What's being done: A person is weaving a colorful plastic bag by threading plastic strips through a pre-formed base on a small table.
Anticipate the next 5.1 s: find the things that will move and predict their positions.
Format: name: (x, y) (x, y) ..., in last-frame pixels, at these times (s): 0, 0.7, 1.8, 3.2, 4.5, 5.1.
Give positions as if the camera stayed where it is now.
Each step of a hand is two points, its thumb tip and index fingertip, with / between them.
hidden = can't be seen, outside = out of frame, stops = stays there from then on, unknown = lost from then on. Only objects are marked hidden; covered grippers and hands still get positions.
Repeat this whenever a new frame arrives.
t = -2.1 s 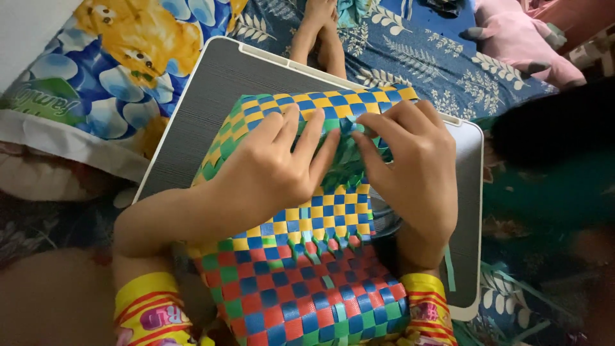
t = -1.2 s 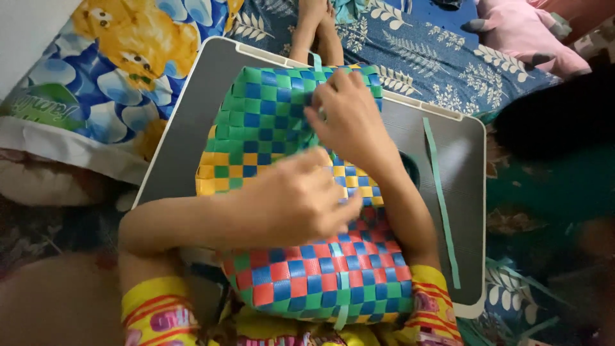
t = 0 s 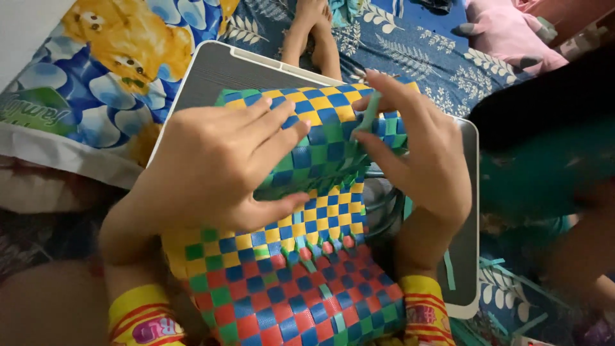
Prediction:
left hand: (313, 201)/(302, 127) (313, 199)/(305, 141) (308, 173)/(305, 120) (309, 153)/(299, 99) (313, 147)/(288, 115) (313, 146)/(289, 111)
right hand: (357, 129)/(371, 79) (363, 149)/(361, 132) (352, 131)/(342, 113) (327, 107)/(337, 89) (326, 96)/(333, 105) (342, 95)/(348, 111)

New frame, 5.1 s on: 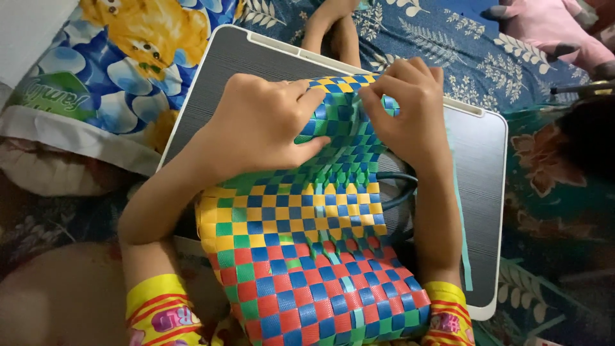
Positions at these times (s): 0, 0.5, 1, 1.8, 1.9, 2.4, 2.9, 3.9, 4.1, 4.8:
multicolored woven plastic bag: (306, 211) (308, 211) (317, 195) (311, 185) (311, 186) (332, 190) (336, 185) (339, 182) (344, 178) (338, 182)
long teal plastic strip: (461, 216) (461, 216) (461, 216) (461, 216) (461, 216) (461, 216) (461, 216) (490, 177) (505, 169) (576, 144)
teal plastic weaving strip: (320, 211) (321, 211) (334, 191) (325, 179) (325, 179) (351, 225) (348, 216) (349, 181) stops
left hand: (331, 141)/(306, 103) (329, 139)/(310, 97) (321, 89)/(315, 61) (308, 78)/(301, 49) (308, 79)/(301, 50) (348, 182)/(370, 153) (347, 186)/(367, 157) (318, 191)/(346, 164) (314, 195)/(338, 165) (306, 195)/(332, 167)
right hand: (363, 86)/(369, 103) (347, 88)/(358, 106) (351, 110)/(354, 72) (483, 138)/(485, 133) (485, 139)/(488, 135) (470, 131)/(473, 127) (455, 136)/(464, 143) (455, 135)/(458, 139) (474, 128)/(477, 127) (509, 141)/(518, 137)

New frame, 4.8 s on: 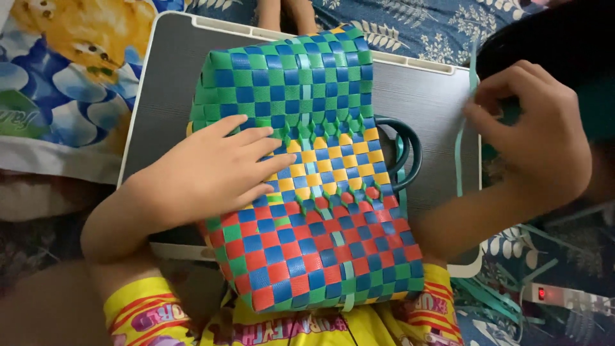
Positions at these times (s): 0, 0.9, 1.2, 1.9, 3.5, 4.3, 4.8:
multicolored woven plastic bag: (300, 173) (304, 175) (307, 175) (306, 161) (282, 167) (288, 161) (292, 151)
long teal plastic strip: (460, 135) (483, 148) (462, 139) (443, 131) (344, 56) (373, 180) (376, 181)
teal plastic weaving strip: (310, 169) (314, 171) (316, 171) (319, 161) (303, 166) (306, 159) (305, 150)
left hand: (267, 192)/(291, 158) (249, 195)/(284, 160) (249, 198)/(285, 161) (254, 208)/(280, 165) (250, 111)/(242, 19) (253, 94)/(250, 8) (273, 66)/(267, 21)
right hand: (470, 105)/(478, 99) (476, 147)/(494, 135) (460, 126)/(473, 114) (450, 155)/(457, 132) (362, 112)/(352, 79) (351, 126)/(341, 86) (339, 108)/(335, 75)

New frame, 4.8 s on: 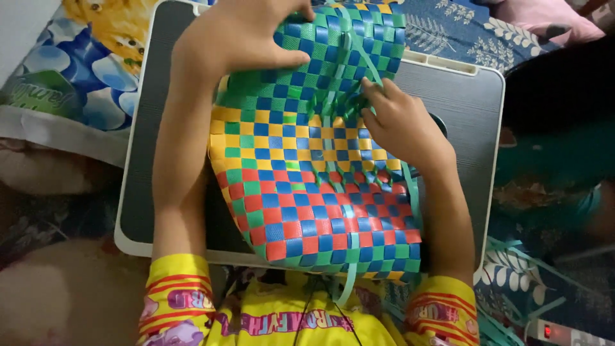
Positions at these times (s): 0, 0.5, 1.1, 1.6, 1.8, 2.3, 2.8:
multicolored woven plastic bag: (315, 144) (316, 139) (319, 163) (313, 157) (314, 156) (324, 163) (322, 163)
long teal plastic strip: (404, 165) (365, 115) (444, 160) (613, 136) (468, 173) (516, 168) (465, 151)
teal plastic weaving strip: (328, 144) (332, 140) (337, 166) (331, 159) (332, 159) (339, 164) (337, 164)
left hand: (308, 61)/(308, 19) (301, 53)/(293, 10) (317, 70)/(297, 27) (316, 48)/(311, 22) (306, 44)/(319, 44) (332, 90)/(342, 75) (335, 94)/(339, 39)
right hand: (365, 108)/(363, 78) (387, 149)/(352, 118) (449, 164)/(415, 114) (594, 157)/(564, 164) (512, 182)/(485, 171) (407, 163)/(426, 173) (367, 149)/(379, 126)

